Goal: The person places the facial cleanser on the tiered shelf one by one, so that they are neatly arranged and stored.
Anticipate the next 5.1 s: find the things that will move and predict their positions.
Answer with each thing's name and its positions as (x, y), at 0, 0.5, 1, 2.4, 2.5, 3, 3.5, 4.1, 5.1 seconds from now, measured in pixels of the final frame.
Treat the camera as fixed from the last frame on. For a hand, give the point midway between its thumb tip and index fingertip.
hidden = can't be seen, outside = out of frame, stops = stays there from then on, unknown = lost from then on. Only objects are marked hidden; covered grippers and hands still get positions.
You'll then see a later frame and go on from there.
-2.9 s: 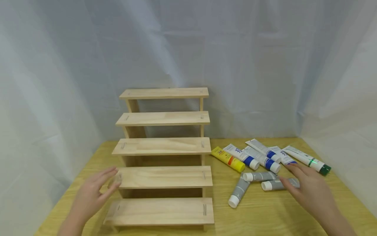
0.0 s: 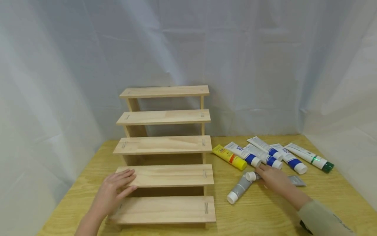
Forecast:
gray cleanser tube with white cap: (257, 176) (260, 183) (264, 185) (264, 189) (263, 189) (262, 186) (266, 189) (267, 181) (258, 163)
right hand: (248, 175) (250, 182) (253, 189) (252, 187) (252, 188) (252, 188) (255, 187) (254, 176) (249, 159)

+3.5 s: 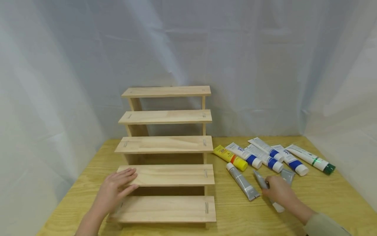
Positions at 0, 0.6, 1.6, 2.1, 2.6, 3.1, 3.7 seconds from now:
gray cleanser tube with white cap: (267, 190) (268, 182) (259, 164) (252, 156) (243, 148) (232, 137) hidden
right hand: (255, 188) (255, 177) (250, 159) (245, 153) (237, 146) (227, 137) unknown

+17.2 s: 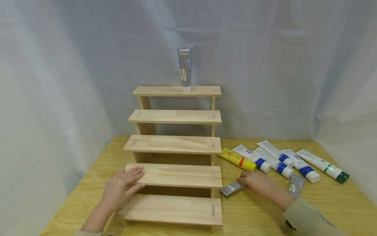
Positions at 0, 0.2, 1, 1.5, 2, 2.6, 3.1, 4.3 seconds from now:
gray cleanser tube with white cap: (239, 185) (239, 184) (240, 184) (245, 178) (248, 168) (243, 151) (237, 136) hidden
right hand: (232, 181) (232, 180) (234, 180) (238, 176) (240, 165) (236, 152) (231, 140) unknown

